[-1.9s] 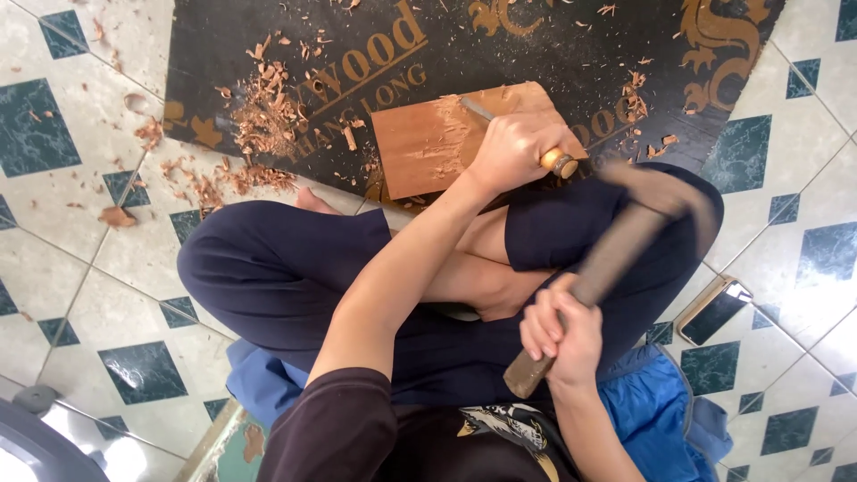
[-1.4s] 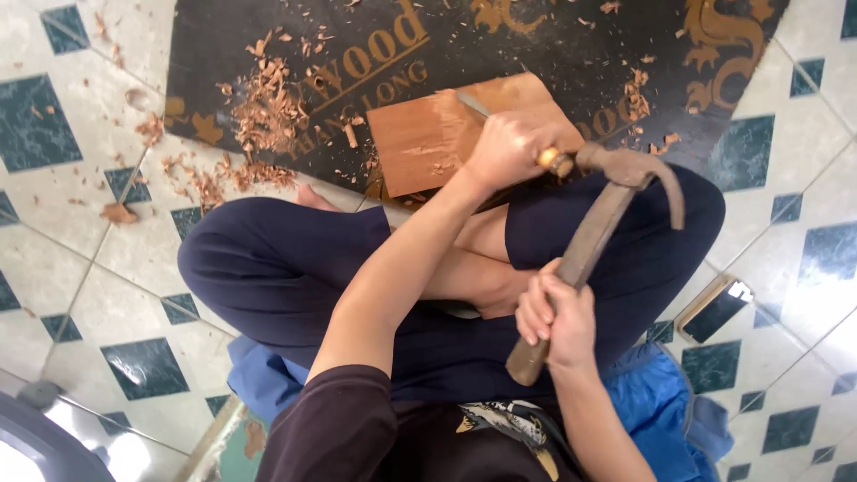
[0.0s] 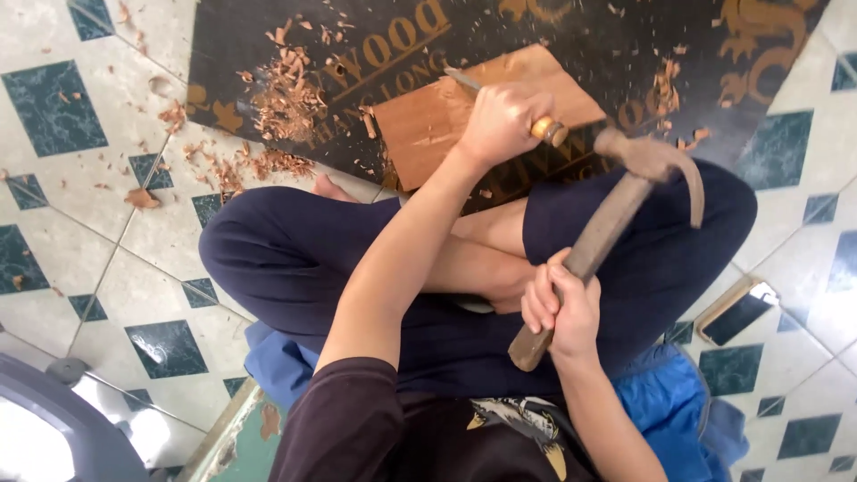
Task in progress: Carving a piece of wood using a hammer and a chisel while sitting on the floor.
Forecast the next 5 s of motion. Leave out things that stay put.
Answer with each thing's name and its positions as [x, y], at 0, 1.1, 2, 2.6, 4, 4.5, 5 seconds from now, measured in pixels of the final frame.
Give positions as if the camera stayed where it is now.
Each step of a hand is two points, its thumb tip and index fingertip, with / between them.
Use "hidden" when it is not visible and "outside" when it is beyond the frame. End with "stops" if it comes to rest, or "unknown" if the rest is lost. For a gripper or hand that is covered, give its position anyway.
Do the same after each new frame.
claw hammer: [603, 230] [661, 246] [676, 273] [640, 247] [596, 234] [646, 250] [572, 220]
wooden-handled chisel: [506, 104] [517, 118] [505, 115] [502, 106] [499, 108] [501, 104] [487, 94]
left hand: [552, 118]/[533, 123] [564, 127]/[546, 138] [550, 118]/[534, 126] [546, 117]/[531, 123] [535, 114]/[526, 117] [546, 111]/[534, 118] [538, 110]/[524, 111]
right hand: [559, 269]/[562, 297] [588, 279]/[586, 297] [584, 285]/[582, 306] [568, 284]/[567, 297] [545, 273]/[548, 280] [580, 288]/[577, 304] [540, 264]/[539, 269]

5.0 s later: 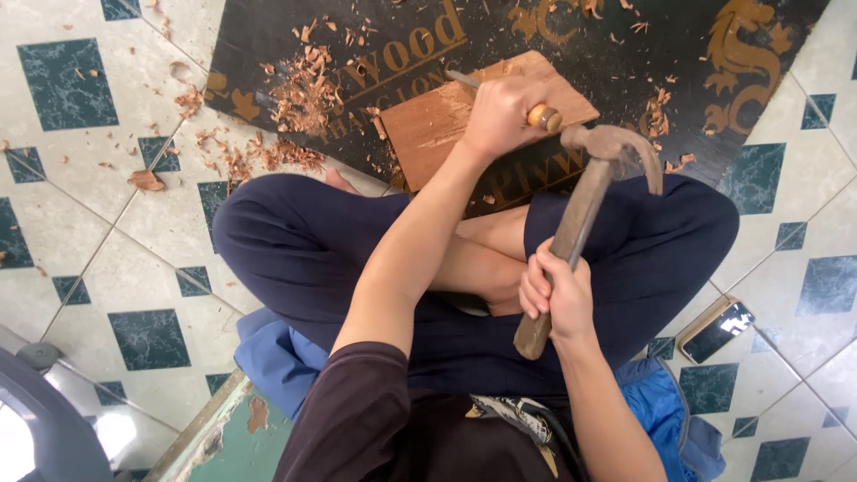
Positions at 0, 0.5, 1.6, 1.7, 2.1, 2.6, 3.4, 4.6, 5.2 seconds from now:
claw hammer: [580, 218] [585, 220] [686, 178] [686, 179] [689, 183] [688, 182] [685, 184] [690, 180] [678, 173]
wooden-handled chisel: [505, 98] [515, 116] [426, 96] [442, 107] [458, 122] [469, 136] [467, 163] [413, 117] [550, 113]
reddish wood block: [482, 119] [482, 119] [492, 144] [500, 160] [503, 171] [503, 178] [503, 167] [511, 118] [491, 113]
left hand: [551, 116]/[539, 116] [561, 124]/[549, 126] [448, 103]/[451, 99] [465, 118]/[466, 112] [489, 120]/[487, 121] [490, 129]/[485, 135] [496, 151]/[498, 148] [450, 110]/[448, 90] [599, 100]/[579, 111]
right hand: [547, 259]/[546, 264] [552, 257]/[551, 265] [640, 206]/[630, 217] [637, 208]/[630, 221] [640, 210]/[635, 224] [638, 209]/[634, 221] [643, 208]/[634, 223] [653, 205]/[641, 219] [668, 198]/[627, 211]

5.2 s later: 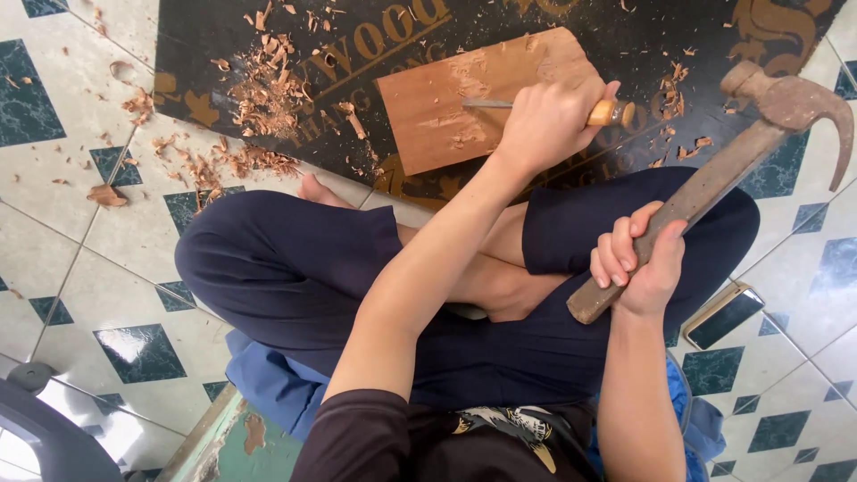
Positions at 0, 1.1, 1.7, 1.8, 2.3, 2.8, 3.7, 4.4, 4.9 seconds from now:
claw hammer: [703, 194] [658, 225] [677, 225] [645, 220] [648, 217] [660, 215] [699, 222] [696, 225] [690, 221]
wooden-handled chisel: [553, 110] [554, 106] [550, 105] [547, 109] [535, 111] [523, 107] [557, 103] stops
left hand: [612, 95]/[587, 106] [604, 108]/[594, 88] [608, 103]/[593, 84] [607, 100]/[590, 87] [586, 109]/[580, 97] [570, 106]/[562, 95] [605, 100]/[597, 87] [603, 103]/[596, 91] [597, 114]/[595, 89]
right hand: [689, 225]/[640, 234] [610, 259]/[604, 271] [621, 261]/[619, 273] [614, 260]/[612, 272] [609, 255]/[605, 260] [612, 255]/[614, 267] [642, 269]/[639, 279] [627, 270]/[625, 274] [629, 259]/[628, 262]

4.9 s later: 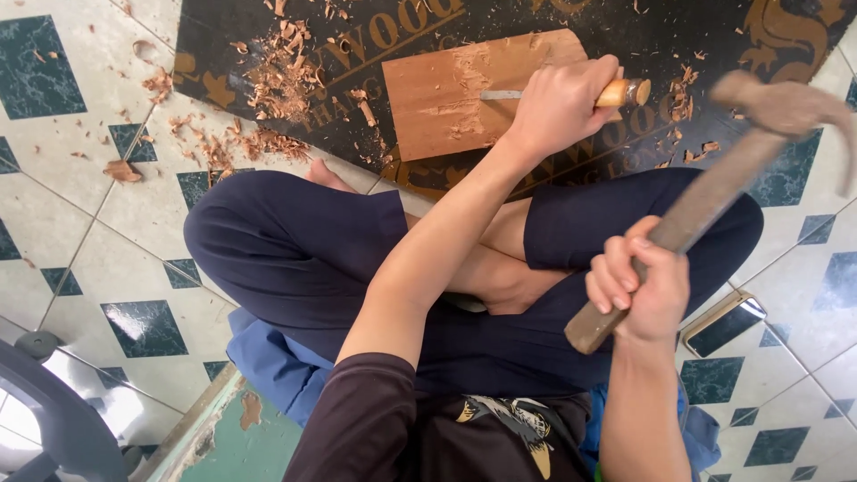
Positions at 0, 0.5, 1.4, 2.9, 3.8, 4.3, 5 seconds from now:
claw hammer: [699, 204] [688, 209] [741, 219] [636, 197] [663, 195] [657, 184] [657, 192]
wooden-handled chisel: [565, 94] [561, 98] [562, 85] [524, 96] [551, 83] [545, 86] [536, 94]
left hand: [607, 105]/[606, 79] [617, 109]/[596, 86] [607, 90]/[602, 78] [575, 93]/[573, 87] [591, 82]/[587, 72] [586, 79]/[580, 73] [577, 82]/[568, 78]
right hand: [638, 242]/[637, 244] [630, 238]/[630, 245] [672, 261]/[669, 261] [612, 241]/[613, 249] [631, 234]/[624, 234] [626, 226]/[624, 228] [620, 220]/[619, 229]

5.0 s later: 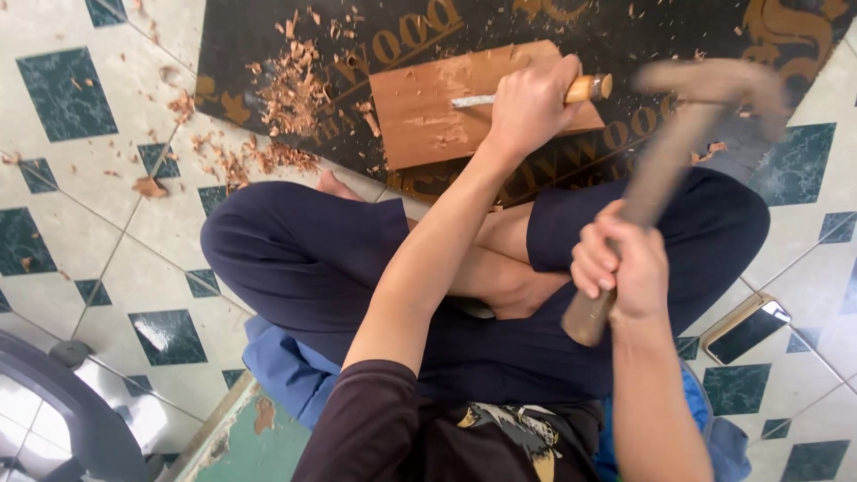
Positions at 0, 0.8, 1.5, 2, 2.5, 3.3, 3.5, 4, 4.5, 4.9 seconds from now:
claw hammer: [653, 185] [692, 180] [656, 196] [671, 188] [656, 182] [659, 194] [627, 191] [646, 203] [644, 203] [600, 191]
wooden-handled chisel: [533, 95] [527, 96] [533, 100] [529, 93] [511, 94] [527, 96] [521, 96] [520, 98] [517, 97] [500, 101]
left hand: [573, 82]/[563, 78] [567, 85]/[560, 85] [574, 93]/[564, 84] [570, 86]/[561, 84] [554, 88]/[541, 85] [568, 91]/[559, 86] [565, 93]/[557, 87] [564, 96]/[556, 91] [560, 98]/[558, 93] [548, 97]/[537, 93]
right hand: [619, 215]/[617, 223] [642, 222]/[640, 228] [617, 237]/[613, 241] [609, 228]/[607, 229] [595, 222]/[592, 218] [606, 234]/[605, 241] [590, 233]/[587, 235] [595, 236]/[592, 236] [586, 233]/[582, 230] [569, 230]/[566, 233]

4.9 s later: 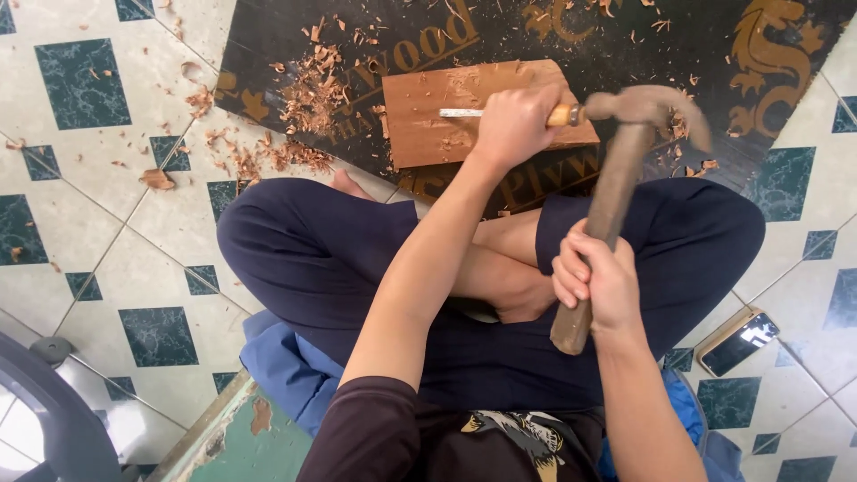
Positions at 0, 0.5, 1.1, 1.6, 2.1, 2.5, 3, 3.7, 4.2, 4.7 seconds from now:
claw hammer: [611, 198] [647, 207] [636, 202] [663, 201] [692, 216] [692, 219] [638, 203] [679, 212] [601, 195] [672, 220]
wooden-handled chisel: [513, 114] [529, 115] [531, 112] [519, 109] [531, 109] [530, 108] [525, 106] [524, 104] [512, 112] [510, 112]
left hand: [558, 113]/[549, 109] [572, 115]/[561, 106] [567, 113]/[558, 106] [563, 105]/[552, 98] [572, 115]/[560, 101] [571, 115]/[561, 100] [565, 103]/[559, 94] [563, 106]/[556, 99] [554, 109]/[547, 103] [554, 103]/[540, 102]
right hand: [579, 235]/[576, 237] [605, 238]/[603, 240] [591, 229]/[590, 231] [616, 231]/[612, 236] [642, 249]/[637, 251] [636, 245]/[634, 249] [602, 236]/[601, 244] [608, 241]/[608, 245] [575, 229]/[571, 228] [604, 238]/[604, 241]

